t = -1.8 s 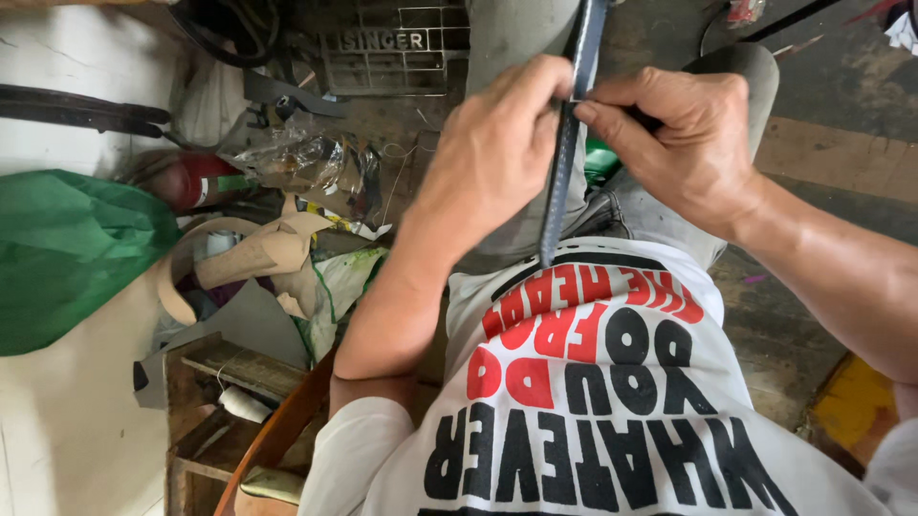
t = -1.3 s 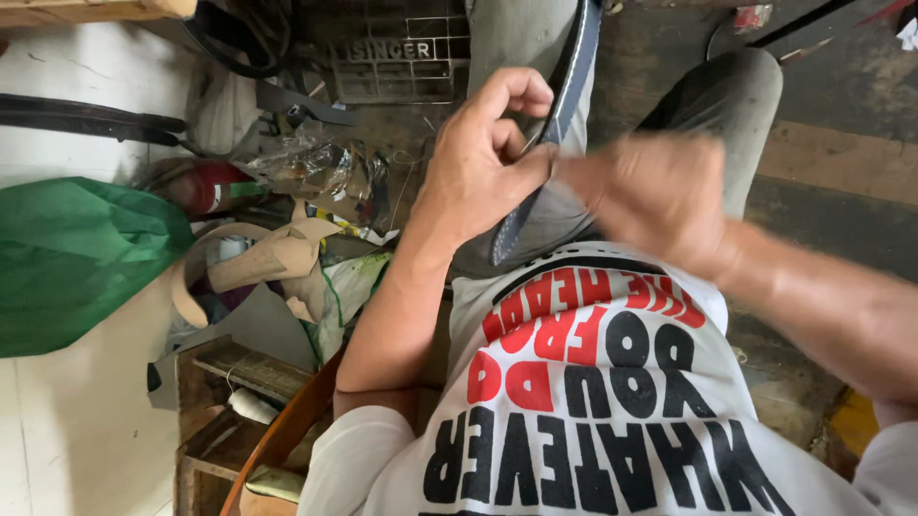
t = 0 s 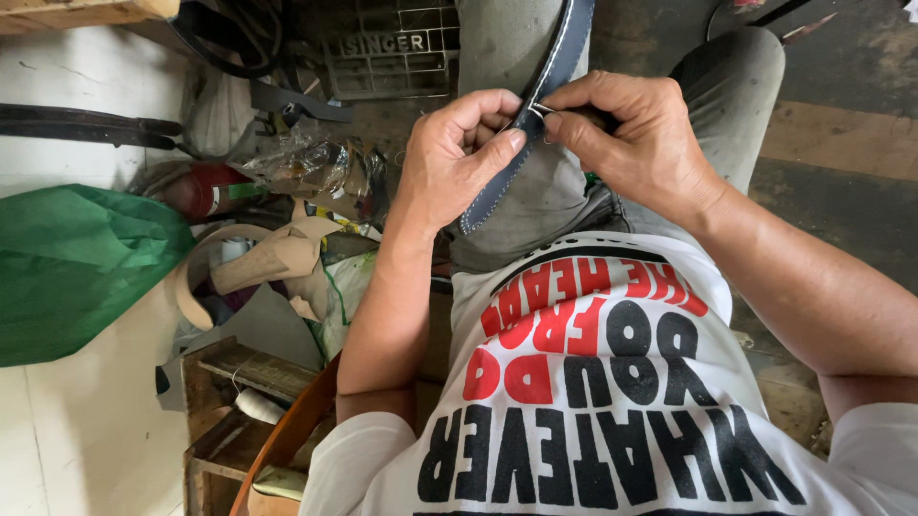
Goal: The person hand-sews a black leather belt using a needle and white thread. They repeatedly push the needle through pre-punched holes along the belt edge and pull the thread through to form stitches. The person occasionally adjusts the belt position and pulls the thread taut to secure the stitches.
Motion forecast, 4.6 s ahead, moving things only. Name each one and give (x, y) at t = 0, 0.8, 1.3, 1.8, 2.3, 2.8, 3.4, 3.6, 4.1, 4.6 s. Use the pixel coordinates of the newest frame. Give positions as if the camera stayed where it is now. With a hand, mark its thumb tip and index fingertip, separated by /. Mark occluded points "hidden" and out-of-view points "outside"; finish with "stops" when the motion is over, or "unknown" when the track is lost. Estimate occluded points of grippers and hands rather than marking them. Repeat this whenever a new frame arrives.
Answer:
black leather belt: (532, 122) (541, 119) (554, 123) (552, 121) (553, 125) (551, 124) (550, 124) (551, 115) (554, 120) (549, 123)
wooden-handled stitching awl: (591, 118) (576, 129) (601, 140) (648, 124) (618, 116) (601, 93) (600, 90) (599, 84) (604, 93) (605, 106)
white thread: (538, 109) (489, 107) (513, 99) (537, 100) (536, 101) (522, 101) (504, 154) (500, 100) (529, 108) (519, 111)
left hand: (521, 136)/(524, 114) (433, 124)/(435, 118) (531, 174)/(509, 126) (534, 177)/(525, 130) (540, 176)/(536, 128) (547, 187)/(540, 120) (486, 204)/(500, 206) (467, 141)/(466, 107) (531, 146)/(520, 103) (543, 174)/(537, 124)
right hand: (550, 119)/(544, 112) (532, 139)/(562, 136) (553, 149)/(584, 143) (623, 129)/(624, 131) (581, 123)/(584, 126) (587, 106)/(587, 117) (593, 111)/(590, 72) (592, 106)/(585, 63) (570, 108)/(576, 119) (557, 112)/(567, 118)

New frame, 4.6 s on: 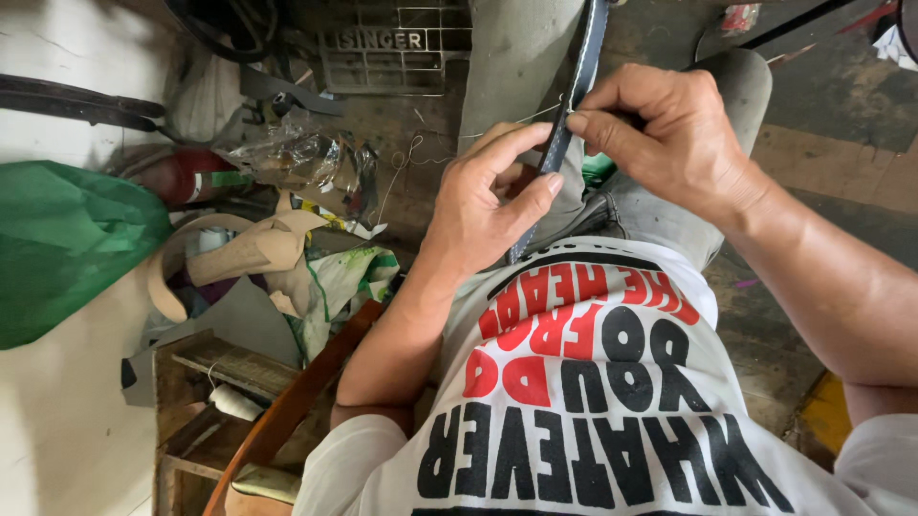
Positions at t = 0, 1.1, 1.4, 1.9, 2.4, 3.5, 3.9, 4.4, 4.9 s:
wooden-handled stitching awl: (620, 116) (639, 144) (645, 135) (650, 136) (643, 124) (629, 115) (614, 106) (622, 104) (633, 109)
white thread: (536, 115) (573, 103) (587, 107) (586, 109) (582, 109) (572, 107) (551, 108) (553, 165) (553, 112)
left hand: (557, 178)/(552, 129) (561, 169)/(555, 96) (555, 173)/(551, 104) (556, 173)/(555, 110) (553, 175)/(550, 117) (554, 175)/(554, 118) (555, 177)/(557, 118) (521, 229)/(522, 236) (536, 161)/(527, 111)
right hand: (571, 118)/(581, 125) (593, 147)/(594, 131) (610, 145)/(625, 131) (615, 142)/(634, 137) (609, 133)/(620, 125) (597, 132)/(595, 126) (601, 114)/(596, 118) (606, 126)/(604, 101) (600, 124)/(596, 126)

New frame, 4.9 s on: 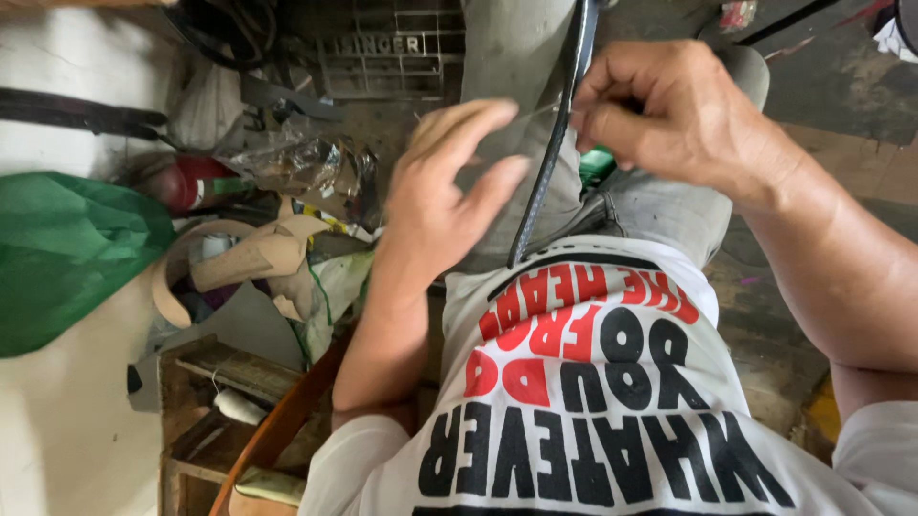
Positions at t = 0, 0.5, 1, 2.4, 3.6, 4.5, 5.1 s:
wooden-handled stitching awl: (620, 106) (617, 104) (619, 115) (610, 125) (620, 108) (615, 109) (604, 93)
white thread: (539, 110) (550, 104) (561, 98) (574, 86) (566, 107) (565, 110) (554, 107)
left hand: (523, 159)/(514, 111) (555, 164)/(549, 125) (550, 165)/(553, 127) (547, 157)/(550, 131) (545, 159)/(551, 133) (548, 161)/(557, 136) (537, 160)/(547, 135)
right hand: (587, 122)/(584, 124) (562, 108)/(571, 123) (569, 116)/(590, 111) (588, 86)/(580, 78) (578, 122)/(574, 113) (586, 116)/(578, 118) (564, 110)/(576, 122)

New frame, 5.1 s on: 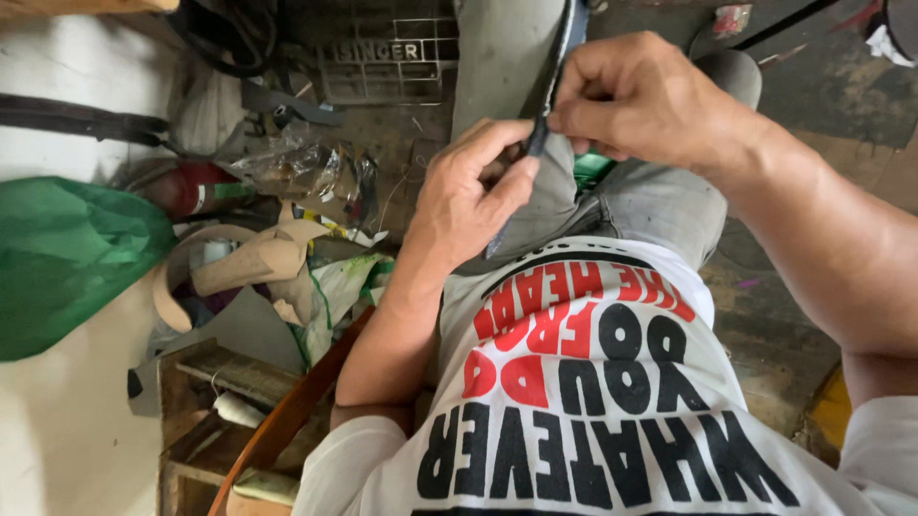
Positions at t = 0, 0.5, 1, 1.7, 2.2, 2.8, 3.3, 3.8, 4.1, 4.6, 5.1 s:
black leather belt: (541, 129) (536, 128) (539, 137) (522, 130) (539, 130) (533, 126) (541, 132) (547, 131) stops
wooden-handled stitching awl: (594, 97) (567, 114) (581, 128) (560, 126) (575, 149) (584, 134) (597, 124) (607, 133) (607, 124) (609, 125) (608, 117)
white thread: (545, 112) (534, 120) (519, 131) (485, 134) (512, 106) (517, 106) (516, 107) (529, 108) stops
left hand: (529, 164)/(539, 139) (527, 160)/(534, 129) (466, 129)/(476, 150) (405, 129)/(411, 150) (517, 164)/(515, 134) (512, 165)/(519, 131) (531, 166)/(532, 138) stops
right hand: (555, 114)/(567, 126) (562, 118)/(575, 120) (566, 132)/(572, 104) (549, 140)/(550, 106) (521, 156)/(578, 114) (561, 139)/(568, 116) (552, 117)/(560, 120) (569, 132)/(569, 136) (575, 120)/(575, 129) (575, 122)/(576, 128) (569, 111)/(571, 123)

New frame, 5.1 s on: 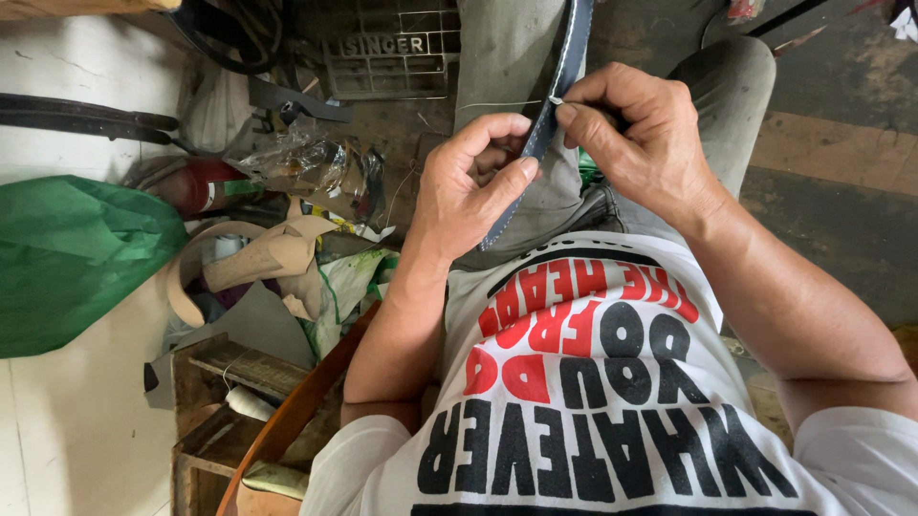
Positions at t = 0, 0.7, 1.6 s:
wooden-handled stitching awl: (605, 112) (612, 122) (653, 128)
white thread: (531, 102) (557, 95) (562, 108)
right hand: (566, 106)/(568, 118) (588, 80)/(584, 82) (639, 133)/(640, 125)

